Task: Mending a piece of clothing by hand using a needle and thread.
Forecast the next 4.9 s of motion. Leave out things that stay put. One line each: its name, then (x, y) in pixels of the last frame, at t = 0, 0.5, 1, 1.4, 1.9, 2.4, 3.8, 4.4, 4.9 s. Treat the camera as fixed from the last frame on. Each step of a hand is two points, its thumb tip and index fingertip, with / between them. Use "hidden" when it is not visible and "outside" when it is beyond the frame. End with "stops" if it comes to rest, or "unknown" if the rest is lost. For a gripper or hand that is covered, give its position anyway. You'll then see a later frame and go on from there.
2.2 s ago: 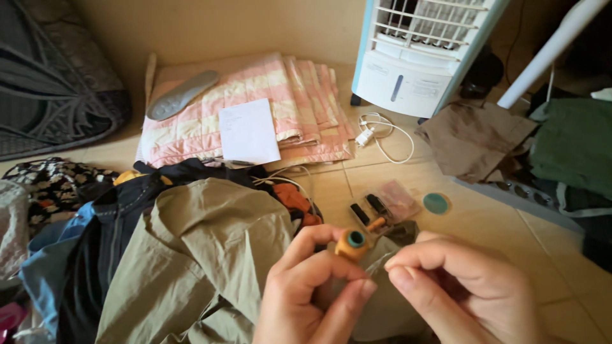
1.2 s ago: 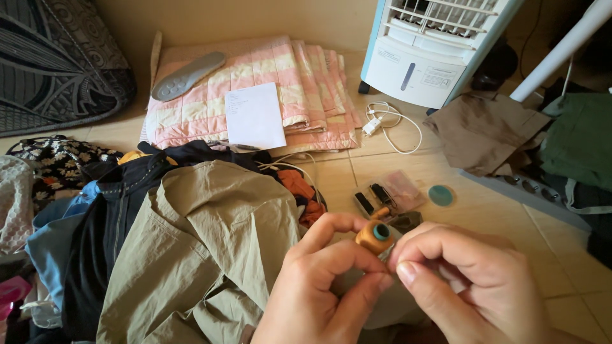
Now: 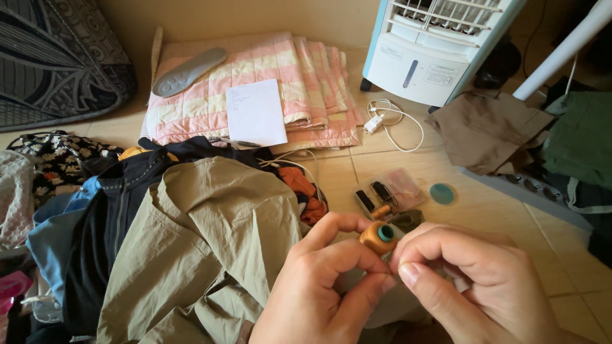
right hand: (411, 269)/(411, 271) (410, 270)/(410, 272) (411, 267)/(411, 267) (413, 269)/(413, 267) (402, 267)/(398, 268) (402, 266)/(398, 259) (403, 268)/(402, 268) (404, 267)/(404, 270) (406, 265)/(411, 269)

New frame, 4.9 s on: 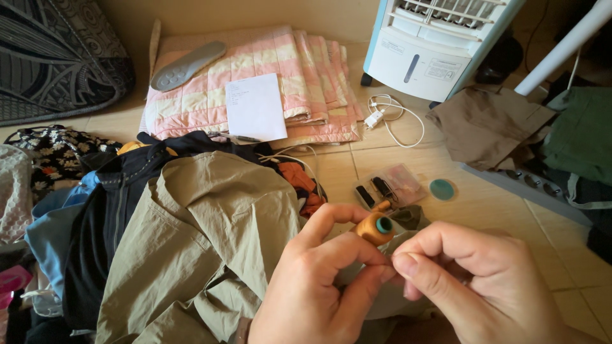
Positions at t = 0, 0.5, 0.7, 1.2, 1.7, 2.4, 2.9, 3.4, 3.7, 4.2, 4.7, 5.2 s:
orange thread spool: (376, 228) (376, 229) (376, 229) (366, 220) (368, 217) (367, 213) (362, 210) (363, 214) (363, 214) (367, 218) (368, 220) (372, 224)
left hand: (384, 274)/(378, 267) (382, 272)/(376, 266) (383, 272)/(378, 265) (379, 266)/(378, 253) (378, 266)/(376, 254) (373, 260)/(370, 255) (371, 255)/(365, 247) (377, 258)/(375, 249) (375, 256)/(375, 249) (371, 266)/(370, 259) (379, 260)/(376, 254) (385, 265)/(382, 257)
right hand: (408, 261)/(412, 265) (405, 262)/(408, 267) (406, 261)/(411, 266) (404, 262)/(404, 262) (403, 268)/(403, 259) (396, 257)/(398, 256) (412, 250)/(413, 256) (413, 255)/(412, 255) (409, 253)/(408, 254) (402, 256)/(402, 255) (413, 247)/(411, 250) (409, 249)/(406, 249)

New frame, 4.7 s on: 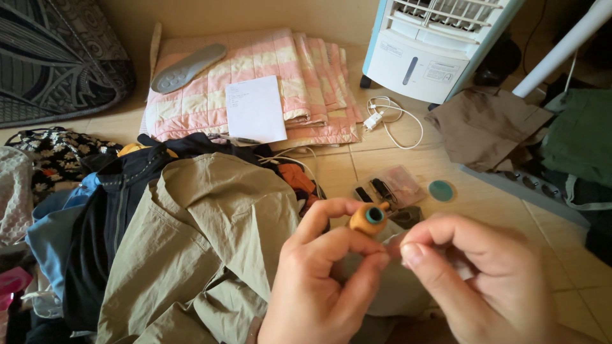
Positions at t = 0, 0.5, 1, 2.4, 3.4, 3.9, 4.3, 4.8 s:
left hand: (379, 259)/(375, 253) (385, 264)/(382, 256) (385, 265)/(384, 257) stops

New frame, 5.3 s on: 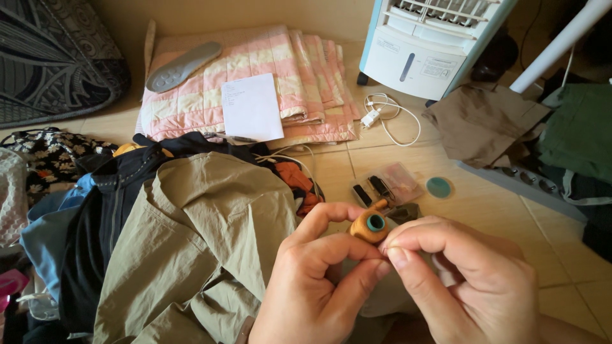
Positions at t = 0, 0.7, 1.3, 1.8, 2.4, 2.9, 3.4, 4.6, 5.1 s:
orange thread spool: (369, 226) (369, 227) (369, 227) (369, 226) (368, 226) (368, 226) (365, 225) (348, 222) (349, 223)
left hand: (379, 269)/(378, 263) (380, 270)/(378, 261) (379, 270)/(380, 261) (381, 269)/(378, 260) (380, 268)/(377, 260) (379, 266)/(375, 260) (377, 264)/(374, 256) (368, 257)/(365, 246) (367, 260)/(366, 251)
right hand: (401, 251)/(398, 247) (400, 249)/(396, 245) (400, 247)/(395, 244) (399, 247)/(395, 244) (398, 249)/(394, 243) (395, 258)/(390, 246) (391, 257)/(390, 250) (386, 257)/(384, 251) (383, 257)/(381, 254)

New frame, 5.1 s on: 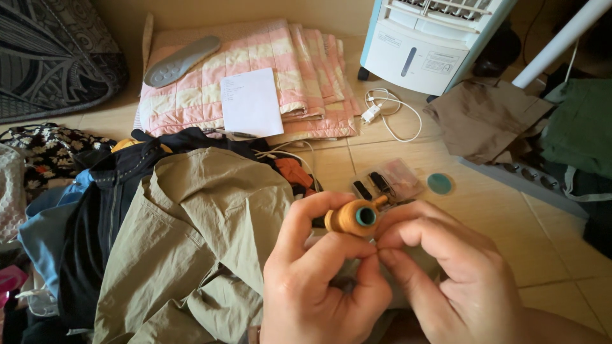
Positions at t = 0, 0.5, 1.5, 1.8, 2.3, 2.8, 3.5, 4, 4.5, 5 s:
orange thread spool: (352, 218) (351, 213) (352, 220) (350, 218) (347, 212) (348, 213) (324, 204) (317, 202) (299, 199) (316, 209)
sewing needle: hidden hidden hidden hidden hidden hidden (383, 231) (385, 213) (387, 211) (408, 197)
left hand: (370, 256)/(368, 246) (367, 256)/(365, 244) (369, 251)/(367, 243) (369, 254)/(365, 242) (363, 254)/(360, 244) (362, 255)/(360, 245) (337, 242)/(336, 237) (328, 238)/(327, 237) (308, 229)/(309, 230) (312, 225)/(316, 228)
right hand: (386, 253)/(384, 249) (385, 255)/(386, 249) (385, 253)/(383, 247) (385, 257)/(382, 249) (375, 266)/(376, 244) (371, 268)/(374, 250) (397, 242)/(398, 243) (400, 223)/(394, 222) (400, 217)/(398, 214) (441, 199)/(437, 198)

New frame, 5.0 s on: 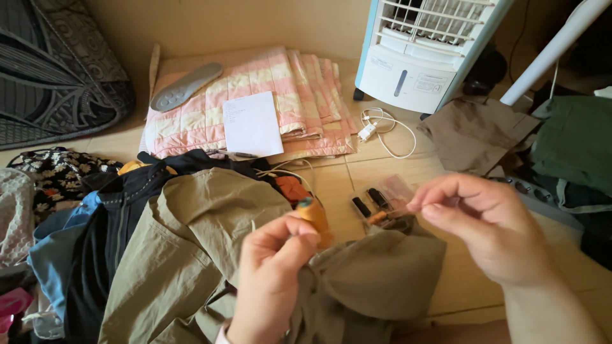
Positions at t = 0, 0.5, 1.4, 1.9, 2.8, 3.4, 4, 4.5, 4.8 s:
orange thread spool: (314, 222) (352, 238) (382, 277) (361, 282) (296, 228) (275, 222) (303, 237) (333, 220) hidden
left hand: (311, 237)/(315, 240) (333, 237)/(337, 241) (380, 286)/(386, 272) (363, 291)/(374, 279) (314, 235)/(317, 230) (266, 206)/(276, 218) (304, 211)/(312, 226) (339, 214)/(344, 227) (346, 223)/(339, 219)
right hand: (430, 211)/(426, 209) (411, 205)/(406, 201) (427, 200)/(426, 197) (416, 210)/(415, 212) (450, 194)/(450, 196) (562, 154)/(566, 153) unknown

